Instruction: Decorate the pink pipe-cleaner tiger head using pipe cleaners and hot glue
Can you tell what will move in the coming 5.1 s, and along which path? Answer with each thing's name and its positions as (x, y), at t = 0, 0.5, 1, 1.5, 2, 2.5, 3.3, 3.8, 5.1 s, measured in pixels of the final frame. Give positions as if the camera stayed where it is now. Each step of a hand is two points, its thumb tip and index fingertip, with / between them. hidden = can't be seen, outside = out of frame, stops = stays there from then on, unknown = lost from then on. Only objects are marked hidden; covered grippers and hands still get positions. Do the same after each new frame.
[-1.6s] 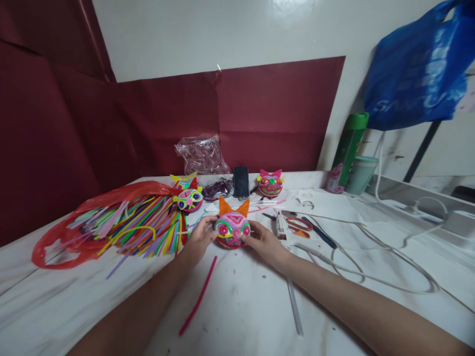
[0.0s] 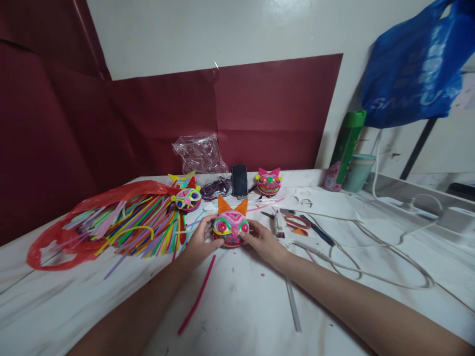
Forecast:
left hand: (225, 241)/(218, 219) (222, 238)/(215, 222) (216, 235)/(216, 231) (207, 223)/(206, 227) (189, 216)/(190, 221) unknown
right hand: (239, 232)/(239, 223) (240, 230)/(239, 223) (241, 228)/(238, 225) (241, 228)/(239, 226) (242, 227)/(240, 227) (242, 227)/(240, 227) (241, 228)/(239, 226) (245, 225)/(239, 221) (247, 234)/(246, 236)

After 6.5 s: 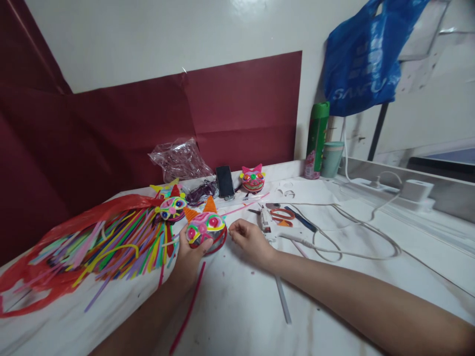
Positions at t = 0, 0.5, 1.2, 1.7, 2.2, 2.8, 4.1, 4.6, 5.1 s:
pink pipe-cleaner tiger head with orange ears: (206, 229) (204, 228) (188, 230) stops
left hand: (210, 237)/(193, 223) (209, 237)/(188, 221) (217, 249)/(216, 257) (213, 246)/(215, 247) (213, 247)/(215, 252) (214, 250)/(215, 252) (214, 246)/(217, 251) (211, 247)/(216, 251) (206, 250)/(209, 254)
right hand: (231, 234)/(229, 234) (225, 232)/(229, 233) (221, 257)/(221, 258) (222, 244)/(220, 248) (221, 242)/(220, 245) (220, 247)/(215, 248) (223, 242)/(221, 248) (221, 244)/(215, 247) (219, 252)/(210, 251)

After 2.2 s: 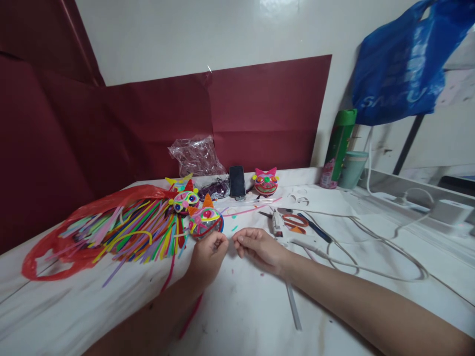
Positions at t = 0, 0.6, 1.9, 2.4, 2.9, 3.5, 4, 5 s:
pink pipe-cleaner tiger head with orange ears: (206, 222) (206, 222) (206, 222) (206, 222) (206, 222) (206, 222) (206, 222) (225, 227)
left hand: (226, 242)/(227, 247) (227, 245)/(227, 248) (227, 241)/(229, 247) (224, 242)/(228, 246) (218, 244)/(221, 248) (229, 255)/(232, 258) (193, 216)/(197, 215) (232, 243)/(213, 217)
right hand: (236, 238)/(233, 241) (235, 243)/(229, 243) (238, 238)/(234, 244) (236, 240)/(229, 242) (233, 247)/(223, 246) (255, 210)/(252, 209) (242, 230)/(239, 221) (244, 234)/(244, 239)

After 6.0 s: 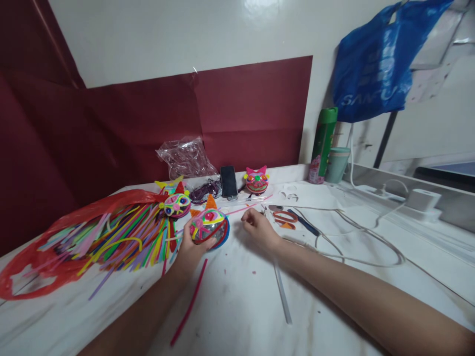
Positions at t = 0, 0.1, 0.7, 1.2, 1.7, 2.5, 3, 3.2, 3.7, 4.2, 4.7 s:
white hot glue gun: (267, 215) (267, 215) (267, 215) (267, 215) (267, 215) (268, 226) (261, 220) (239, 233) (233, 246) stops
left hand: (214, 236)/(197, 217) (215, 237)/(198, 218) (223, 246)/(205, 220) (221, 243)/(202, 220) (213, 231)/(198, 217) (208, 234)/(202, 215) stops
right hand: (243, 223)/(245, 224) (240, 227)/(237, 223) (224, 249)/(224, 226) (227, 244)/(226, 224) (263, 204)/(260, 202) (285, 236)/(273, 224) (269, 228)/(263, 229) (252, 242)/(252, 245) (245, 249)/(248, 256) (247, 254)/(249, 256) (248, 254)/(251, 259)

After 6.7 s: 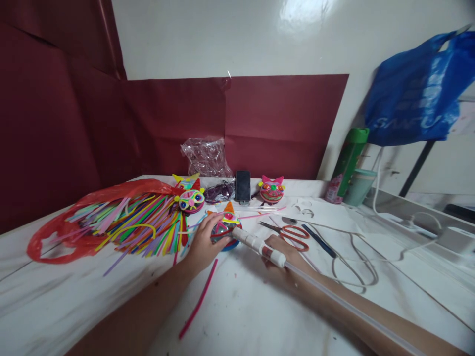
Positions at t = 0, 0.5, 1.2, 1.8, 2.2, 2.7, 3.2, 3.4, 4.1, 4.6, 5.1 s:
pink pipe-cleaner tiger head with orange ears: (226, 228) (229, 230) (229, 230) stops
white hot glue gun: (259, 247) (286, 221) (285, 224) (286, 233) (289, 229) stops
left hand: (226, 236)/(225, 216) (222, 230)/(225, 220) (223, 231)/(225, 221) (225, 233)/(228, 222) (227, 234)/(229, 221) (228, 234)/(231, 222) (231, 236)/(233, 222) (217, 225)/(216, 216) (229, 235)/(223, 223) (232, 239)/(224, 222) (233, 242)/(219, 219)
right hand: (265, 257)/(268, 265) (288, 231)/(288, 229) (294, 233)/(292, 231) (298, 241)/(291, 231) (248, 232)/(245, 215) (247, 235)/(235, 223) (246, 236)/(237, 223) (247, 237)/(237, 222) (242, 234)/(240, 223) (241, 238)/(242, 226) unknown

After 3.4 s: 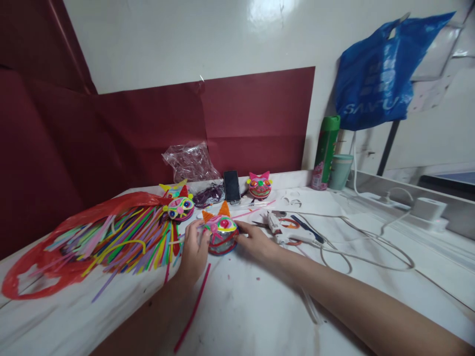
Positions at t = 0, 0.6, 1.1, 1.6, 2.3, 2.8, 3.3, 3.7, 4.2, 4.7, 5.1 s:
left hand: (205, 231)/(204, 221) (218, 239)/(212, 228) (221, 243)/(213, 227) (222, 245)/(208, 224) (223, 248)/(206, 220) (222, 249)/(208, 223) (209, 234)/(202, 221) (216, 242)/(206, 225) (221, 247)/(208, 223) (220, 244)/(208, 222) (217, 244)/(205, 217)

